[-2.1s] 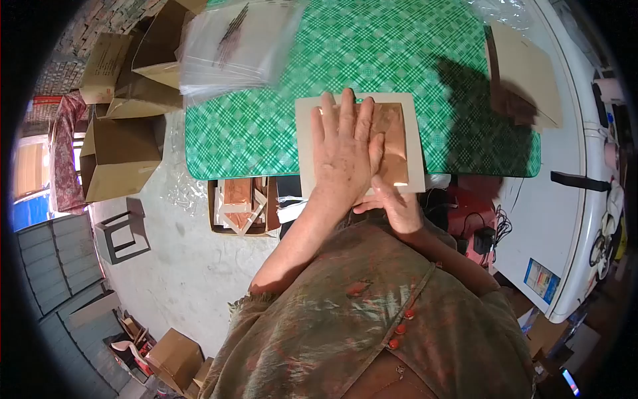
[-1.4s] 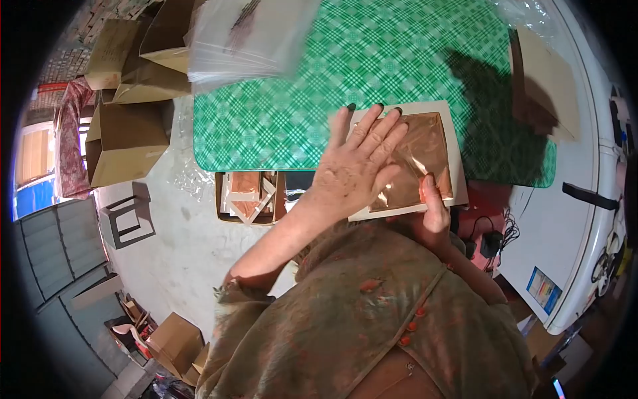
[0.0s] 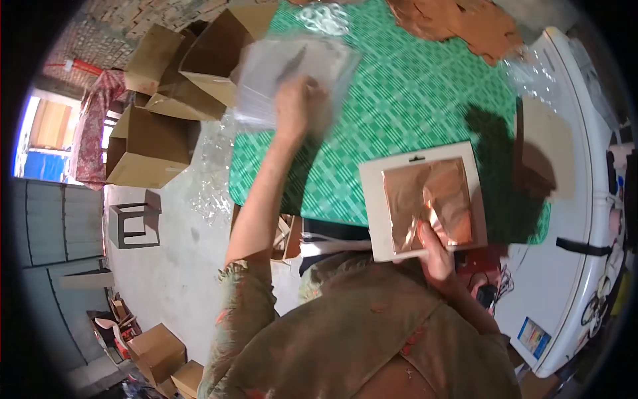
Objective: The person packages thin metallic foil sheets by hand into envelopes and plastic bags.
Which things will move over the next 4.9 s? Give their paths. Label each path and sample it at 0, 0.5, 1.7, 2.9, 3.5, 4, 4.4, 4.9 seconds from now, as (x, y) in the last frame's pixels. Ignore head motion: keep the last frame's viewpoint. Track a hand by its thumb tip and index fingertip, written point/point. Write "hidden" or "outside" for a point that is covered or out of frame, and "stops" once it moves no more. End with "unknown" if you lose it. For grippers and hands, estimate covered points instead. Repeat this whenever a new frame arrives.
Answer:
cardboard card with copper foil sheets: (424, 202) (433, 201) (480, 202) (473, 192) (470, 188) (469, 174) (477, 190) (469, 188)
clear plastic bag: (299, 78) (305, 85) (380, 118) (378, 112) stops
left hand: (322, 91)/(314, 84) (314, 83)/(310, 81) (400, 166)/(395, 154) (399, 161)/(389, 148) (403, 166)/(392, 150) (403, 159)/(391, 145) (404, 158)/(395, 143) (399, 152)/(392, 145)
right hand: (424, 232)/(409, 228) (434, 222)/(416, 215) (459, 240)/(466, 220) (459, 224)/(455, 205) (467, 205)/(452, 200) (466, 191)/(454, 182) (475, 207)/(462, 200) (465, 205)/(453, 198)

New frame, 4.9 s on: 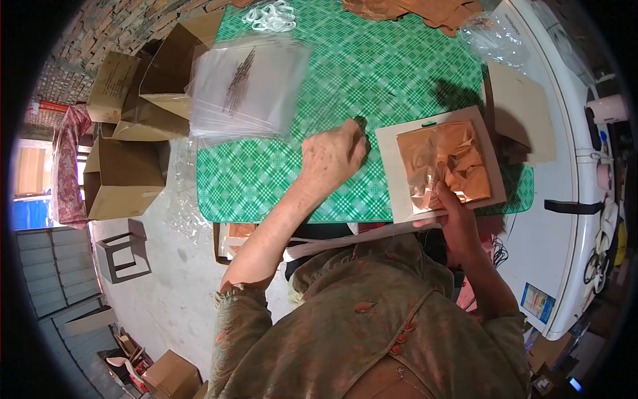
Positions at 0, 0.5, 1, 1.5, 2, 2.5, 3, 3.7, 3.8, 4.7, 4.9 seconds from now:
cardboard card with copper foil sheets: (443, 166) (405, 185) (410, 187) (412, 193) (415, 188) (418, 186) (410, 196) (398, 183) (398, 180) (400, 166) (393, 166)
clear plastic bag: (328, 102) (332, 107) (335, 110) (337, 109) (340, 108) (340, 109) (340, 118) (349, 111) (352, 108) (374, 103) (374, 103)
left hand: (363, 140)/(354, 134) (364, 152)/(356, 147) (366, 158)/(357, 155) (368, 156)/(359, 150) (374, 150)/(365, 146) (375, 152)/(367, 150) (376, 167)/(368, 161) (376, 163)/(372, 157) (379, 164)/(375, 156) (312, 125)/(291, 117) (329, 159)/(351, 154)
right hand: (441, 184)/(428, 178) (405, 205)/(396, 206) (409, 210)/(401, 210) (419, 209)/(412, 221) (424, 200)/(417, 214) (431, 198)/(427, 213) (419, 211)/(405, 211) (397, 203)/(378, 192) (396, 201)/(378, 189) (406, 189)/(386, 178) (396, 185)/(375, 177)

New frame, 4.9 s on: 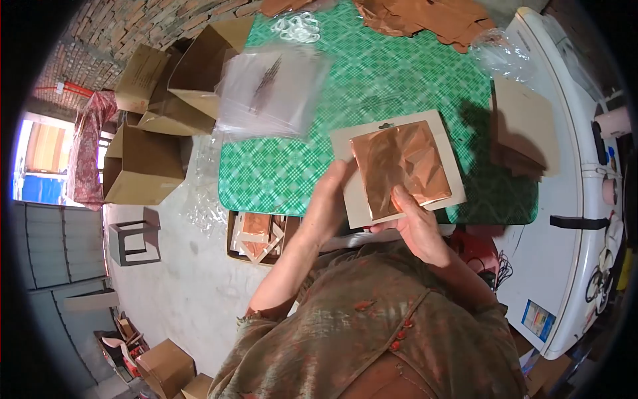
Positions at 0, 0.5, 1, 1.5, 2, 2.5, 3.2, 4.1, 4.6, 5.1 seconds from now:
cardboard card with copper foil sheets: (399, 170) (386, 175) (388, 193) (383, 191) stops
left hand: (340, 158)/(362, 157) (340, 172)/(349, 164) (357, 180)/(343, 154) (359, 183)/(351, 157) (356, 182)/(350, 159) unknown
right hand: (401, 187)/(383, 179) (406, 240)/(389, 233) (441, 192)/(436, 189) (404, 188)/(404, 167) (378, 188)/(367, 154) (378, 187)/(367, 153) (376, 186)/(367, 153) (379, 187)/(380, 157) (494, 60)/(494, 58) (486, 48)/(481, 44)

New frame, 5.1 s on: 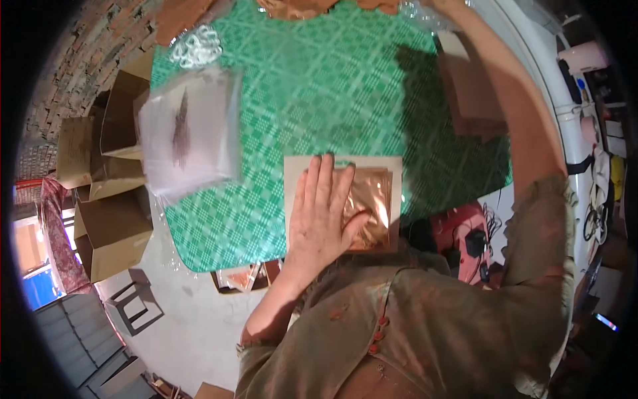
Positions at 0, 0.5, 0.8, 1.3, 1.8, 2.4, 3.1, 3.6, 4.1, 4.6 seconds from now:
small clear plastic strip: hidden hidden (423, 197) (405, 234) (397, 210) (402, 194) (388, 170) (396, 191) (393, 179) (389, 182)

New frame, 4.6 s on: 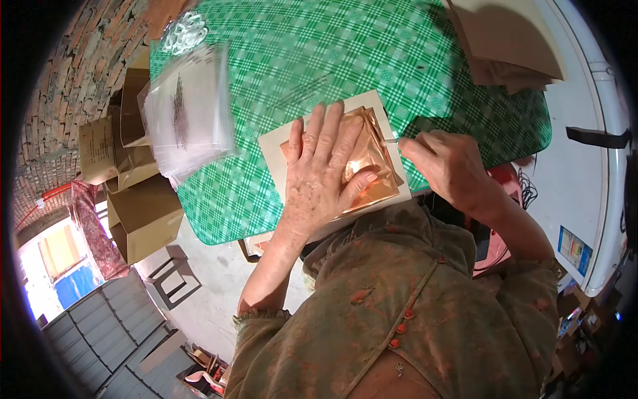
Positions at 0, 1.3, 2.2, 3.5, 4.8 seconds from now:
small clear plastic strip: (392, 141) (381, 121) (376, 115) hidden hidden
right hand: (414, 159)/(409, 151) (402, 141)/(397, 131) (394, 140)/(387, 124) (405, 139)/(405, 135) (406, 152)/(385, 128)

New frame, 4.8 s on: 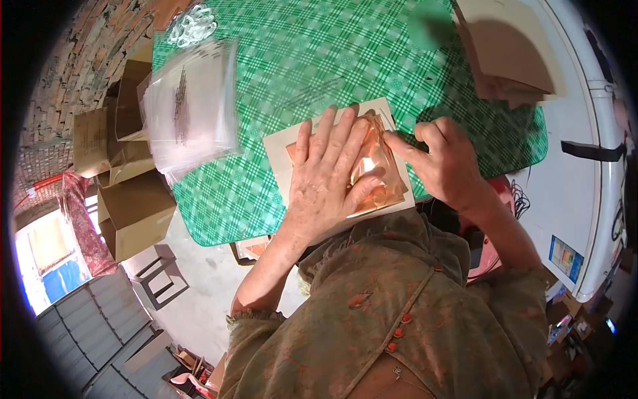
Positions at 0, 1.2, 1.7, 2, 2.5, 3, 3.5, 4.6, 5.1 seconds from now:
right hand: (411, 160)/(394, 135) (408, 170)/(386, 141) (404, 174)/(385, 143) (399, 180)/(386, 147) (393, 174)/(380, 149) (398, 173)/(389, 144) (400, 179)/(383, 138) (404, 166)/(381, 137) (421, 175)/(393, 155)

